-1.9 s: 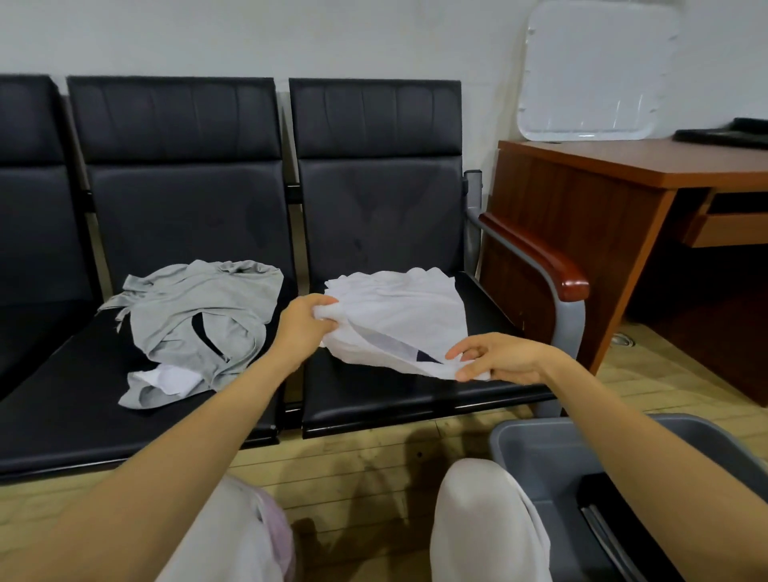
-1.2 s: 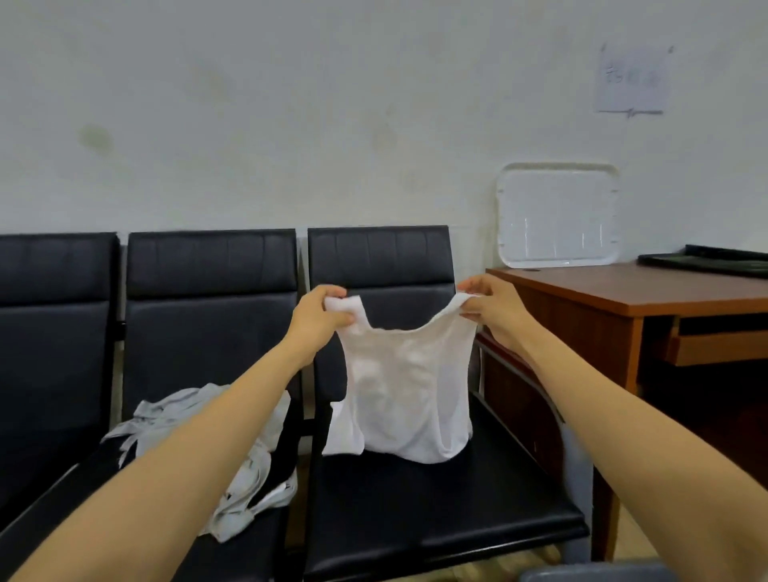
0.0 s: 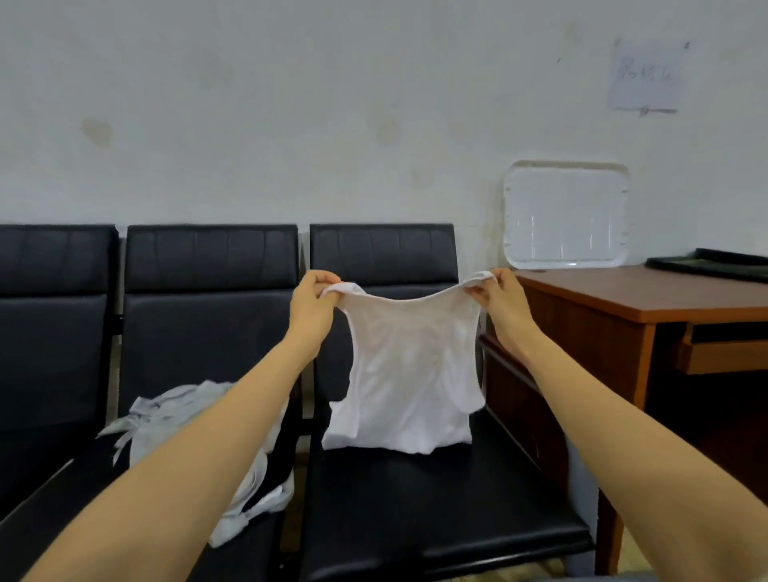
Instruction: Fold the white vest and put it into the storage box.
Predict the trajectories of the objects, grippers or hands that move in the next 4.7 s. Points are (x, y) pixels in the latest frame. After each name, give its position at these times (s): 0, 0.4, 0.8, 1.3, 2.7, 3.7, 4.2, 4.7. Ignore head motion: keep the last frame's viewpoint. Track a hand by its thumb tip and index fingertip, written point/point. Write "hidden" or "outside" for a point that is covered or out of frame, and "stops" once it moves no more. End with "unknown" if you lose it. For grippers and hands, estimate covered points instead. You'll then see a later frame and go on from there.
white vest: (408, 372) (407, 426) (398, 499) (398, 475) (396, 458) (393, 447) (397, 460) (395, 458)
left hand: (333, 290)/(337, 282) (340, 342)/(344, 338) (351, 404)/(353, 409) (368, 413)/(350, 401) (325, 480)/(335, 466) (328, 492)/(319, 460) (334, 494)/(324, 469) (333, 487)/(324, 468)
right hand: (481, 279)/(478, 280) (491, 321)/(480, 327) (462, 393)/(455, 396) (423, 419)/(427, 411) (449, 426)/(450, 430) (457, 429)/(467, 425) (488, 472)/(496, 460) (480, 467)/(479, 478)

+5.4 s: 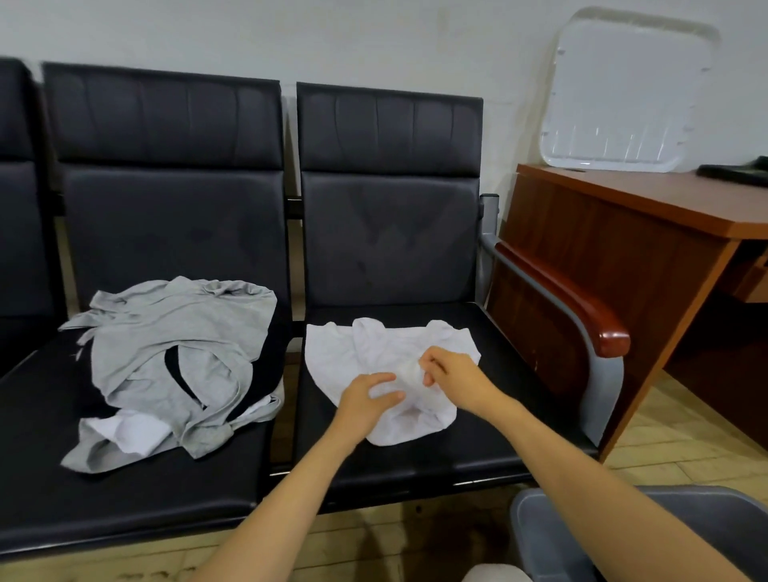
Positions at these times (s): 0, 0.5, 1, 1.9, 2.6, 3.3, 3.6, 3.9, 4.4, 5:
white vest: (396, 366) (401, 368) (401, 363) (399, 374) (420, 329) (413, 360) (429, 341) (415, 345) (418, 238) (425, 419)
left hand: (404, 389)/(402, 378) (393, 360)/(395, 361) (394, 366)/(393, 367) (380, 372)/(385, 368) (274, 176)/(265, 148) (293, 208)/(285, 175) (263, 182)/(268, 162) (308, 193)/(315, 170) (318, 194)/(317, 178) (318, 461)/(322, 442)
right hand: (433, 363)/(423, 375) (442, 385)/(440, 385) (414, 397)/(418, 398) (446, 349)/(452, 358) (606, 154)/(591, 159) (571, 199)/(590, 194) (595, 174)/(598, 173) (537, 200)/(532, 195) (533, 216)/(527, 204) (553, 439)/(535, 446)

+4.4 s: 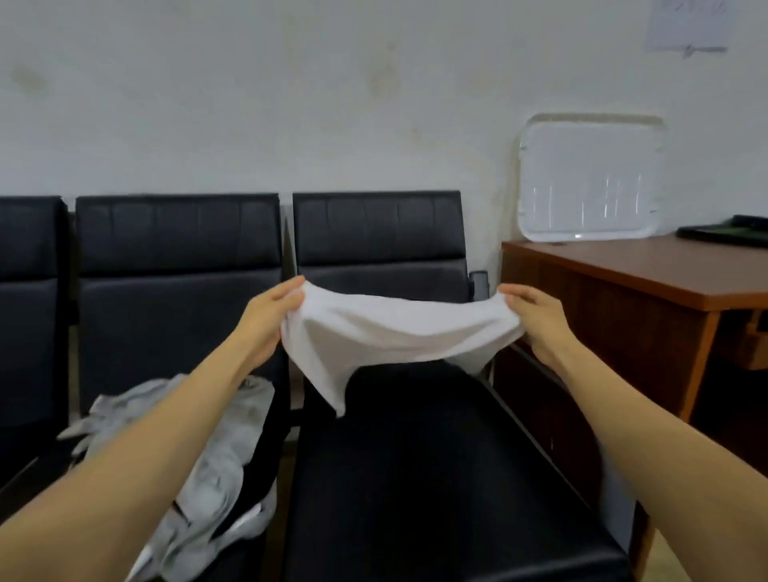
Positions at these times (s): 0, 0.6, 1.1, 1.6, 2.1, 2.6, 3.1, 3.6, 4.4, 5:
white vest: (398, 329) (423, 523) (409, 522) (410, 524) (408, 515) (411, 494) (423, 511) (426, 516) (425, 515) (421, 526)
left hand: (301, 296)/(301, 280) outside/(311, 559) (337, 500)/(331, 486) (348, 441)/(340, 443) (358, 420)/(348, 410) (369, 385)/(362, 393) (381, 432)/(366, 411) (354, 494)/(340, 476) (332, 551)/(333, 550) outside/(309, 566)
right hand: (507, 299)/(499, 289) (567, 541)/(550, 550) (466, 490)/(471, 479) (439, 422)/(459, 414) (427, 405)/(444, 401) (458, 384)/(456, 389) (460, 418)/(462, 416) (504, 471)/(511, 460) (557, 524)/(566, 512) (537, 554)/(529, 535)

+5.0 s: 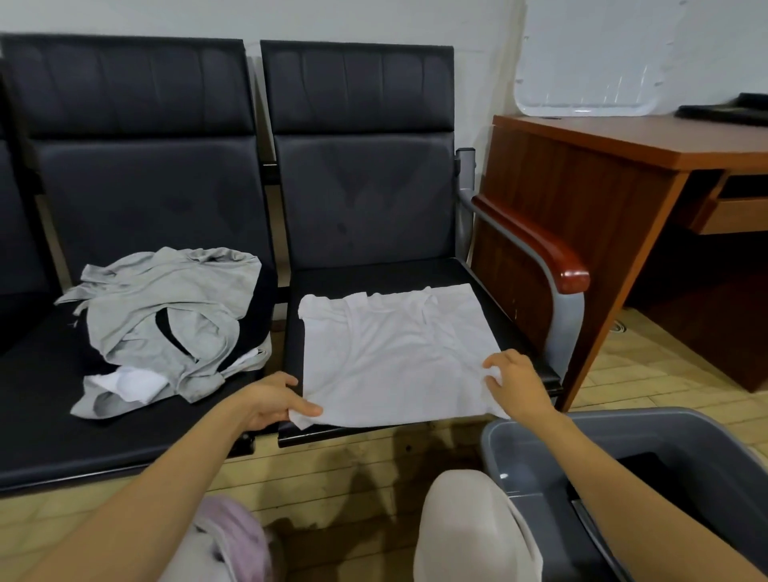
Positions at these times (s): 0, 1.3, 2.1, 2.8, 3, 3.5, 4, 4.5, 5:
white vest: (396, 358) (394, 369) (395, 364) (400, 346) (398, 345) (394, 347) (413, 339) (406, 353) (390, 340)
left hand: (320, 418)/(303, 387) (310, 343)/(303, 336) (324, 336)/(291, 338) (303, 379)/(295, 376) (300, 377)/(291, 369) (364, 352)/(362, 339) (437, 358)/(435, 354) (484, 405)/(493, 379) (430, 359)/(425, 338)
right hand: (489, 376)/(484, 365) (368, 339)/(374, 332) (360, 321)/(366, 305) (294, 321)/(299, 308) (285, 316)/(288, 305) (345, 277)/(343, 282) (434, 312)/(439, 298) (454, 311)/(463, 295) (410, 284)/(415, 272)

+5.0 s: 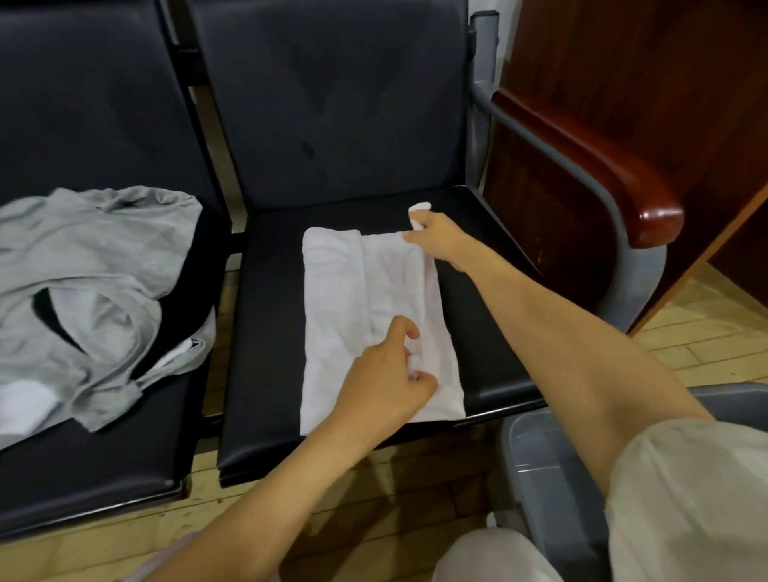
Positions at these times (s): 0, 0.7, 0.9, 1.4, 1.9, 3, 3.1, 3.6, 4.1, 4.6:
white vest: (377, 322) (349, 342) (354, 356) (350, 361) (359, 342) (385, 373) (417, 389) outside outside outside
left hand: (433, 364)/(426, 332) (374, 430)/(381, 379) (335, 444)/(346, 402) (331, 401)/(329, 401) (300, 283)/(279, 299) (349, 344)/(320, 332) (385, 351)/(365, 343) (686, 461)/(694, 434) (716, 463)/(754, 454) (661, 502)/(664, 484)
right hand: (404, 234)/(412, 214) (413, 371)/(412, 362) (458, 420)/(452, 402) (459, 397)/(449, 391) (415, 279)/(424, 271) (427, 348)/(439, 329) (454, 363)/(467, 343) outside outside outside

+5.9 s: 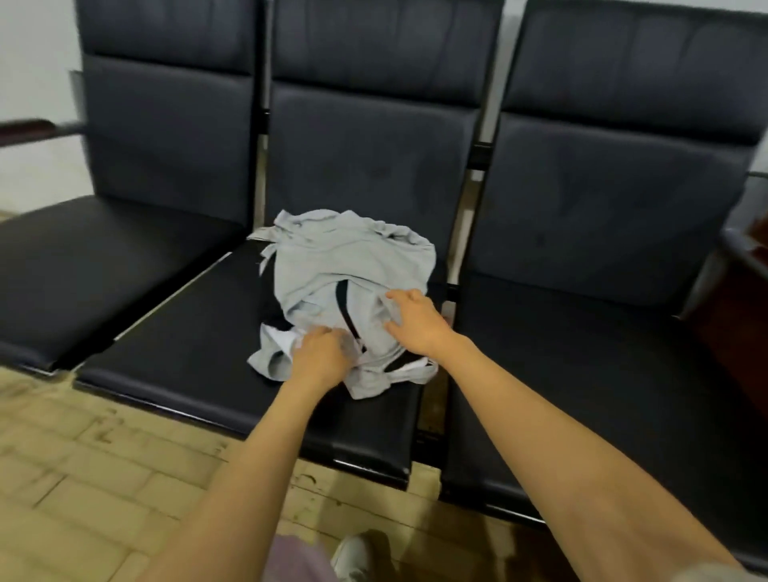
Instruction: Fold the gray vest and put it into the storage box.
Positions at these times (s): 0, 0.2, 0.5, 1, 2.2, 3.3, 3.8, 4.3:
gray vest: (348, 276) (345, 275) (350, 272) (347, 275) (545, 399) (581, 419) (604, 418) (600, 434)
left hand: (349, 352)/(345, 340) (355, 360)/(347, 347) (361, 358)/(350, 346) (368, 363)/(356, 353) (499, 392)/(493, 399) (526, 344)/(527, 351) (563, 450)/(532, 439) (535, 399)/(525, 403)
right hand: (386, 321)/(387, 293) (383, 297)/(399, 275) (405, 274)/(397, 281) (408, 298)/(404, 291) (551, 409)/(539, 398) (588, 387)/(591, 369) (682, 393)/(675, 377) (641, 404)/(635, 399)

